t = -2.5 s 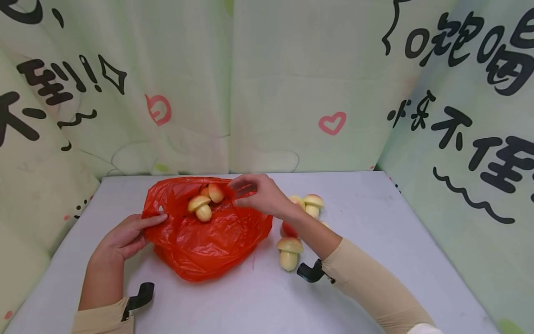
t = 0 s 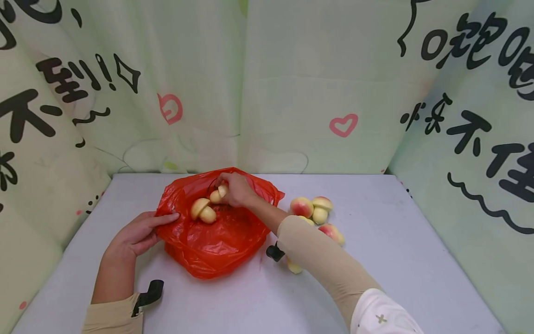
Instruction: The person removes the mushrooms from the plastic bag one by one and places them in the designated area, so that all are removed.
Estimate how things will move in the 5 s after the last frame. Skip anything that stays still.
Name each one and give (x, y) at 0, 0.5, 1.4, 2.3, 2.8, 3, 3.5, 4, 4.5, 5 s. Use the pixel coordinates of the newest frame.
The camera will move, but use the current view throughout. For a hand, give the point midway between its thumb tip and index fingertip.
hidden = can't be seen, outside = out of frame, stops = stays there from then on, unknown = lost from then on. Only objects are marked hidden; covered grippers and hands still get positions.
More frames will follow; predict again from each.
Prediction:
toy mushroom with reddish cap: (219, 194) (221, 196) (227, 204) (235, 207) (244, 203) (251, 204) (273, 203) (291, 202) (314, 200) (329, 205)
right hand: (226, 192) (228, 194) (238, 201) (243, 205) (254, 201) (260, 202) (281, 202) (299, 200) (322, 198) (337, 202)

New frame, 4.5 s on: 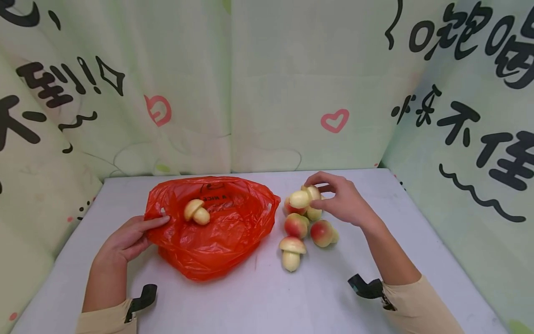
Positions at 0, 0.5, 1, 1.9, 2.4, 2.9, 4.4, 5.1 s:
toy mushroom with reddish cap: (305, 197) (322, 202) (332, 209) (337, 215) stops
right hand: (314, 194) (330, 198) (338, 202) (342, 208) (339, 208) (338, 206) (306, 188) (281, 188)

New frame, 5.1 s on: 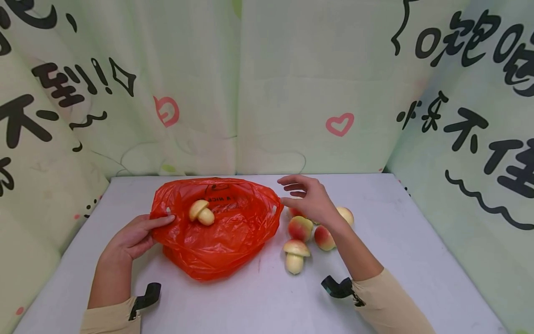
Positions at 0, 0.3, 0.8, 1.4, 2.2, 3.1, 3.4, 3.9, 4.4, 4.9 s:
right hand: (286, 190) (276, 192) (255, 193) (232, 199) (214, 203) (207, 207) (207, 208) (208, 207) (210, 208) (217, 210)

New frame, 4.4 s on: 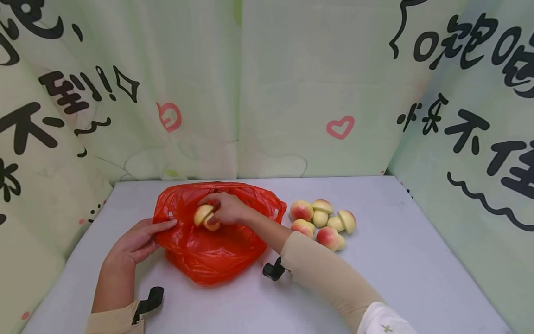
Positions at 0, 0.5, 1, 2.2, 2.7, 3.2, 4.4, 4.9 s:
toy mushroom with reddish cap: (206, 217) (213, 218) (222, 215) (257, 222) (274, 226) (290, 231) (314, 244) (324, 252)
right hand: (212, 212) (219, 213) (228, 211) (263, 217) (280, 220) (295, 226) (319, 238) (330, 247)

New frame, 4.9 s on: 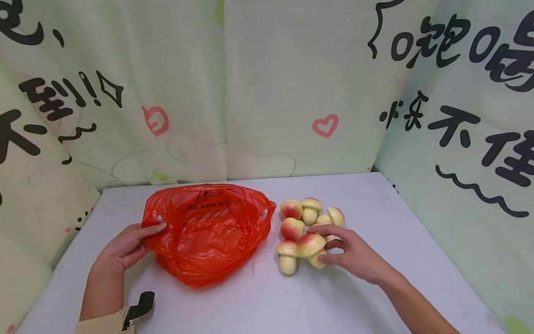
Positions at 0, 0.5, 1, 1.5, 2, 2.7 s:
toy mushroom with reddish cap: (313, 249) (318, 255) stops
right hand: (319, 243) (324, 249) (323, 252) (322, 252) (323, 253) (328, 248)

